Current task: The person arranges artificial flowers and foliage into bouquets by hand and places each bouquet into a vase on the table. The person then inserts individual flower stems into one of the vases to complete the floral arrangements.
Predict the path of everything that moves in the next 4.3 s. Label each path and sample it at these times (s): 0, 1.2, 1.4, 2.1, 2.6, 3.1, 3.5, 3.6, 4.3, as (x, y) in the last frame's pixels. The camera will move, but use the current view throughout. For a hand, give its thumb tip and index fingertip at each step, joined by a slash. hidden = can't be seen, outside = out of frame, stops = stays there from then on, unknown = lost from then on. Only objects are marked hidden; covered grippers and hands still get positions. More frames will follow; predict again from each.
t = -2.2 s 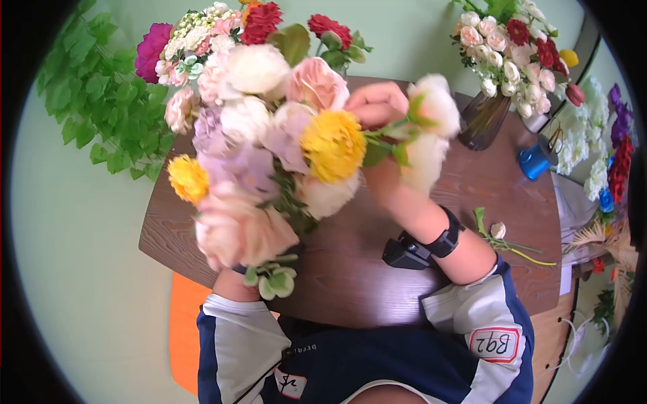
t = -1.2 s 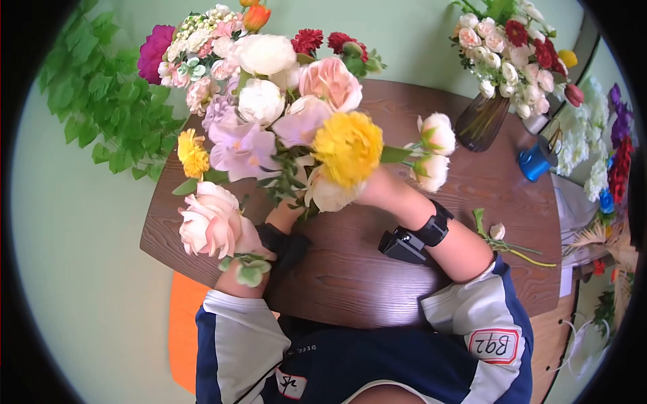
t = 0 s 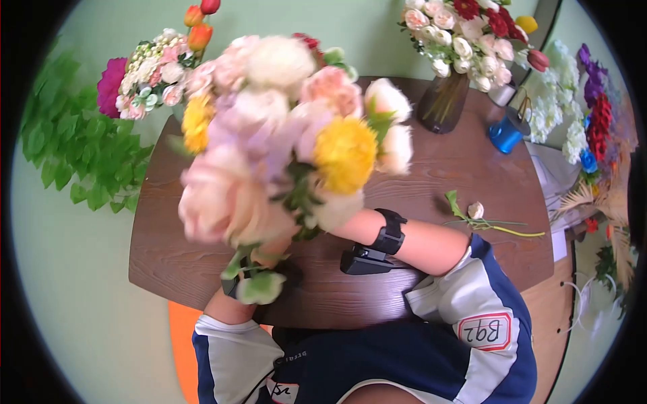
mixed flower bouquet: (283, 151) (225, 153) (234, 152) (227, 154) (256, 181) (276, 178) (270, 184) (265, 184) (251, 166)
white two-bloom flower sprig: (386, 127) (312, 144) (325, 145) (320, 148) (338, 283) (387, 261) (383, 259) (378, 266) (365, 203)
white flower with light green stem: (482, 221) (478, 218) (444, 208) (371, 82) (453, 98) (452, 192) (394, 144) (395, 142) (364, 92)
white bud with dark green stem: (500, 222) (438, 229) (393, 217) (355, 164) (355, 164) hidden hidden hidden hidden
left hand: (285, 166)/(290, 177) (272, 176)/(275, 168) (272, 180)/(270, 171) (258, 177)/(257, 176) (263, 192)/(262, 194) (264, 188)/(263, 191) (264, 185)/(264, 190) (263, 184)/(263, 189) (262, 174)/(263, 184)
right hand: (270, 212)/(257, 188) (493, 231)/(495, 222) (458, 218)/(459, 211) (370, 103)/(377, 98) (432, 123)/(428, 110) (393, 177)/(390, 174) (349, 172)/(350, 155) (347, 172)/(348, 155) (346, 166)/(337, 147)

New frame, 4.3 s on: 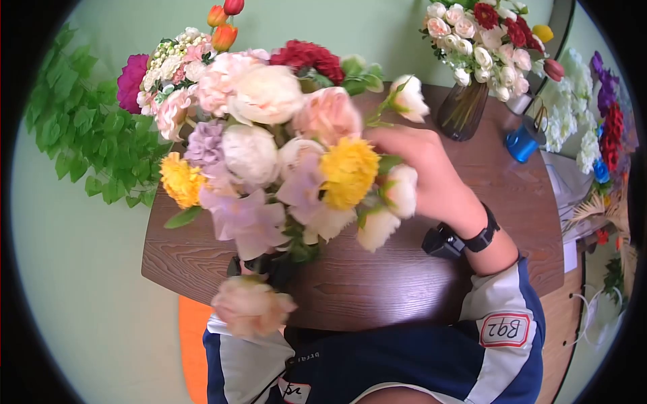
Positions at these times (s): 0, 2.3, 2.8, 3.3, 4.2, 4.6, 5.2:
mixed flower bouquet: (273, 167) (293, 200) (305, 193) (226, 164) (193, 160) (123, 218) (213, 53)
white flower with light green stem: (396, 103) hidden hidden (298, 42) (213, 68) hidden hidden
white bud with dark green stem: hidden (425, 144) (420, 172) (270, 119) (174, 148) hidden hidden
small clear glass vase: (317, 102) (317, 102) (317, 102) (317, 102) (321, 118) (349, 183) (390, 224)
right hand: (372, 171)/(364, 153) (336, 219)/(337, 211) (355, 217)/(345, 206) (330, 183)/(339, 175) (299, 102)/(309, 91) (326, 178)/(332, 169) (387, 204)/(381, 187)

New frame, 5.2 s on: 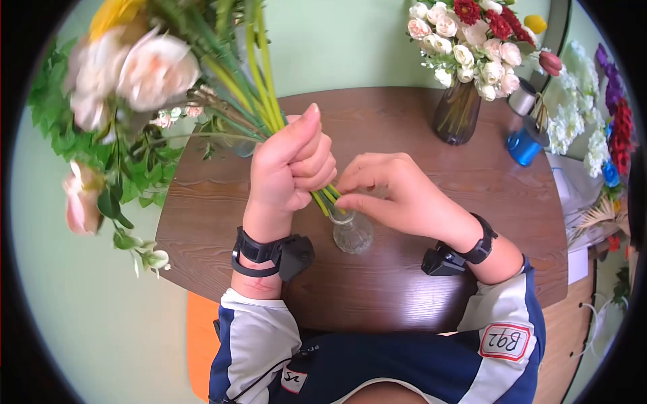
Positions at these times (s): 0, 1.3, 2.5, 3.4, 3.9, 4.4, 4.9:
mixed flower bouquet: (182, 91) (267, 64) (299, 125) (333, 112) (335, 119) (335, 115) (335, 101)
small clear glass vase: (351, 230) (355, 225) hidden (361, 212) (360, 212) (358, 215) (364, 202)
left hand: (305, 103)/(284, 158) (354, 95)/(335, 139) (377, 157)/(366, 180) (360, 186)/(356, 159) (339, 175)/(353, 161) (328, 179)/(340, 163) (349, 168)/(351, 154)
right hand: (349, 211)/(342, 194) (355, 198)/(375, 197) (377, 191)/(359, 151) (358, 182)/(367, 162) (352, 179)/(367, 178) (347, 180)/(369, 173) (356, 173)/(366, 134)

